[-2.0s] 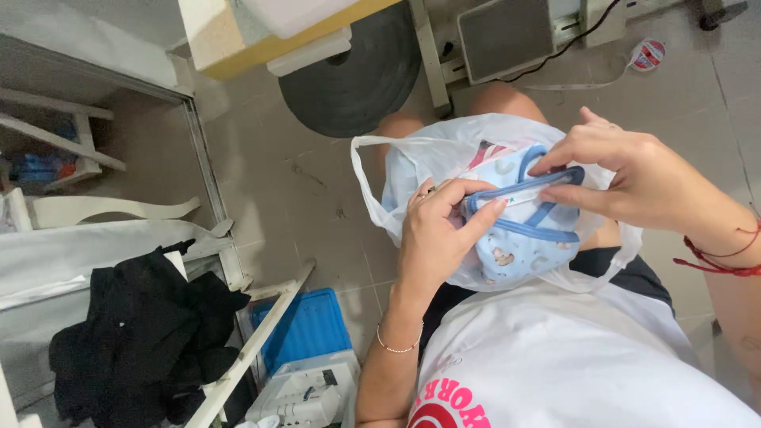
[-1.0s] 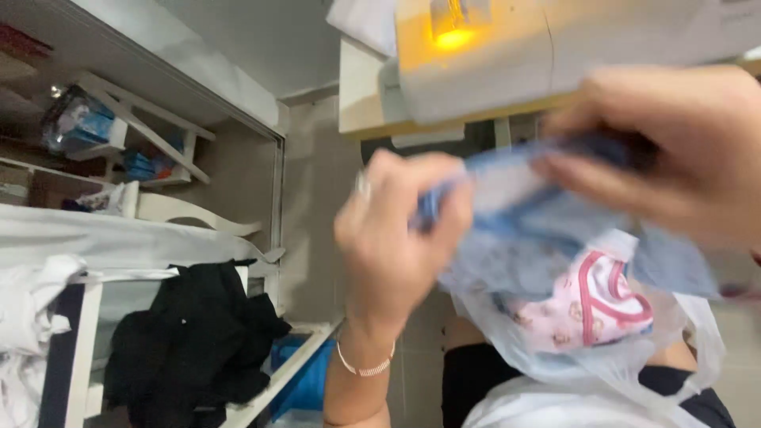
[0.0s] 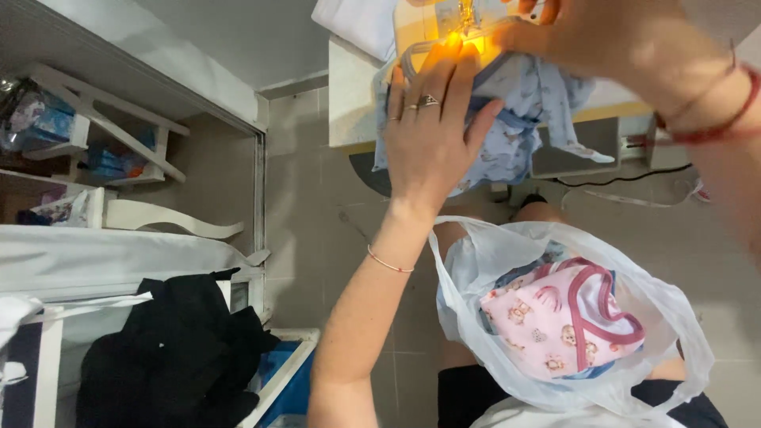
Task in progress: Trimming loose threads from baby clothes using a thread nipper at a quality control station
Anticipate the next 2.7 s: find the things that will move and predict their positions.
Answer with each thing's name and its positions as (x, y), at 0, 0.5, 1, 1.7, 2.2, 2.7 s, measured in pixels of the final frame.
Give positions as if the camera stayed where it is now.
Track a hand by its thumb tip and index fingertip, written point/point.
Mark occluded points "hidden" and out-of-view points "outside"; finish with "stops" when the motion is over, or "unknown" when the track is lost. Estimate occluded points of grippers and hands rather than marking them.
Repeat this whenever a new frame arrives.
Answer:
light blue printed baby garment: (499, 113) (495, 122) (497, 122) (506, 124) (527, 102) (502, 116)
left hand: (502, 99)/(471, 60) (495, 84)/(466, 44) (495, 72)/(462, 43) (499, 78)/(467, 55) (505, 70)/(482, 31) (486, 86)/(464, 47)

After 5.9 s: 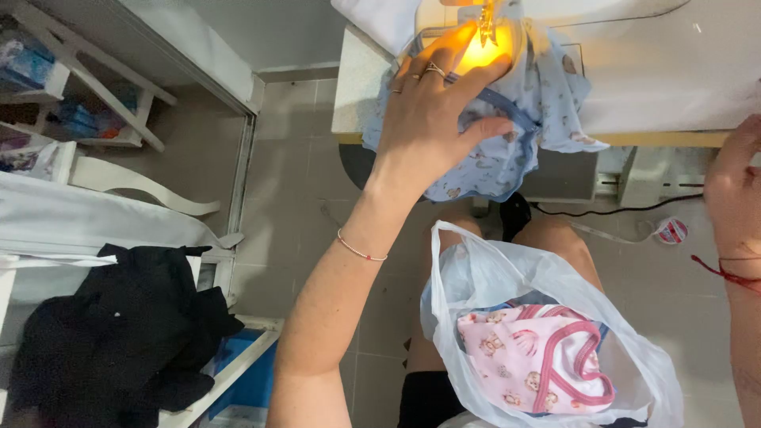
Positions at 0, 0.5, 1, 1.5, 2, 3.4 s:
light blue printed baby garment: (493, 125) (491, 115) (494, 117) (491, 129) (502, 131) (516, 123)
left hand: (508, 121)/(502, 65) (510, 126)/(505, 70) (513, 135)/(498, 83) (470, 108)/(465, 70) (495, 114)/(478, 70) (512, 97)/(492, 47)

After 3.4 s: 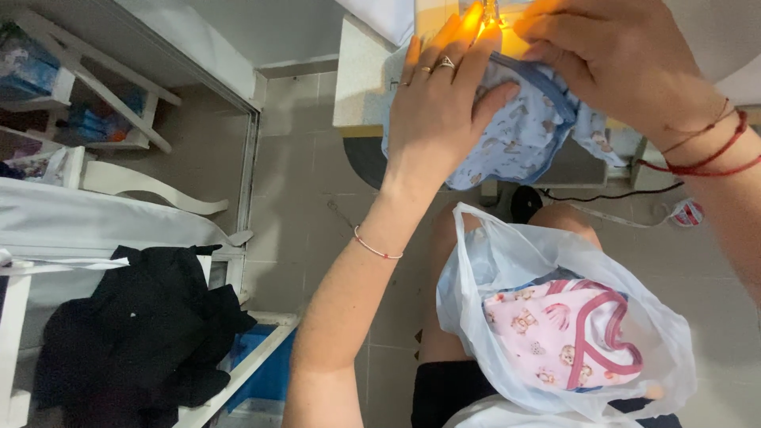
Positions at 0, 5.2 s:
light blue printed baby garment: (517, 117) (539, 250)
left hand: (512, 89)/(490, 38) (513, 242)/(514, 235)
right hand: (528, 44)/(529, 32) (675, 241)/(665, 213)

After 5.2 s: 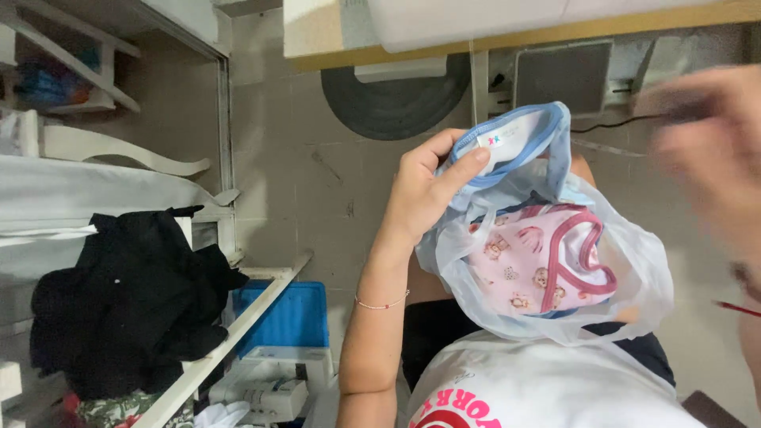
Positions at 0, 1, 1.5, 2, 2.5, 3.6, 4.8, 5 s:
light blue printed baby garment: (514, 160) (490, 177) (470, 163) (473, 165) (549, 226) (563, 212) stops
dark thread nipper: (684, 114) (526, 150) (475, 144) (548, 109) (657, 259) (615, 248) (580, 246) (589, 239)
left hand: (484, 154)/(487, 148) (455, 137)/(458, 139) (413, 149)/(445, 164) (438, 155)/(433, 164) (524, 268)/(500, 262) (541, 224)/(538, 229) (553, 221)/(544, 227) (544, 220)/(539, 230)
right hand: (662, 130)/(653, 101) (526, 146)/(543, 174) (479, 137)/(511, 172) (523, 168)/(530, 120) (619, 269)/(616, 266) (600, 261)/(613, 246) (564, 250)/(603, 267) (579, 243)/(602, 257)

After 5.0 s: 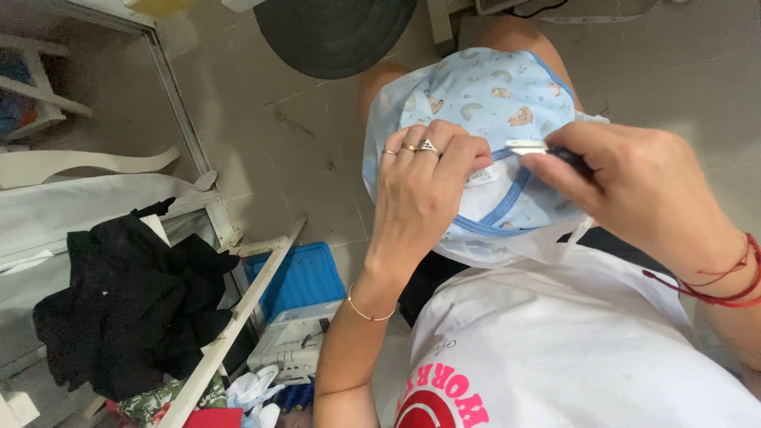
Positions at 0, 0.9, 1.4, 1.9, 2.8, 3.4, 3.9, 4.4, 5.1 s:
light blue printed baby garment: (499, 125) (494, 126) (488, 127) (482, 124) (487, 150) (492, 148) stops
dark thread nipper: (549, 151) (555, 158) (543, 166) (478, 177) (599, 214) (559, 222) (556, 226) (574, 213) (518, 228)
left hand: (483, 144)/(477, 159) (484, 163)/(465, 167) (444, 151)/(435, 148) (447, 146)/(433, 147) (446, 219)/(445, 217) (497, 217)/(480, 226) (506, 216)/(495, 231) (464, 227)/(454, 215) (461, 239)/(459, 241)
right hand: (537, 160)/(568, 169) (534, 172)/(558, 174) (526, 181)/(550, 180) (475, 188)/(528, 191) (574, 239)/(576, 201) (555, 239)/(570, 212) (543, 235)/(573, 217) (559, 229)/(581, 207) (510, 248)/(528, 225)

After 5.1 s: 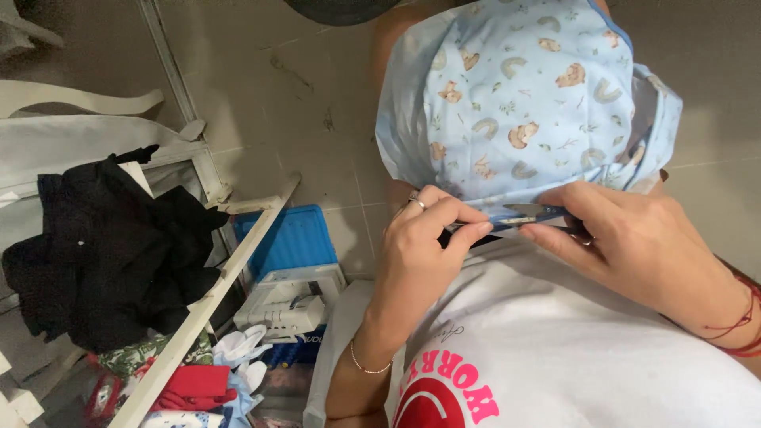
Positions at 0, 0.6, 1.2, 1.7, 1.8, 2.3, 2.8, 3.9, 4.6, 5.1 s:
light blue printed baby garment: (529, 113) (528, 118) (530, 119) (527, 120) (528, 119) (527, 134) (534, 123) (528, 124) (545, 115) (536, 112)
dark thread nipper: (547, 215) (525, 220) (532, 228) (516, 232) (524, 231) (737, 201) (726, 172) (685, 133) (712, 126) (731, 118)
left hand: (483, 223)/(480, 224) (474, 211)/(480, 208) (458, 206)/(477, 227) (450, 205)/(472, 222) (451, 208)/(466, 214) (332, 211)/(294, 169) (439, 198)/(434, 186) (514, 168)/(482, 112) (555, 190)/(578, 133) (448, 181)/(425, 164)
right hand: (536, 236)/(558, 212) (519, 237)/(558, 223) (529, 249)/(559, 229) (511, 243)/(568, 248) (516, 248)/(570, 249) (710, 191)/(726, 201) (659, 153)/(650, 152) (610, 139)/(617, 155) (630, 136)/(633, 139) (647, 100)/(643, 96)

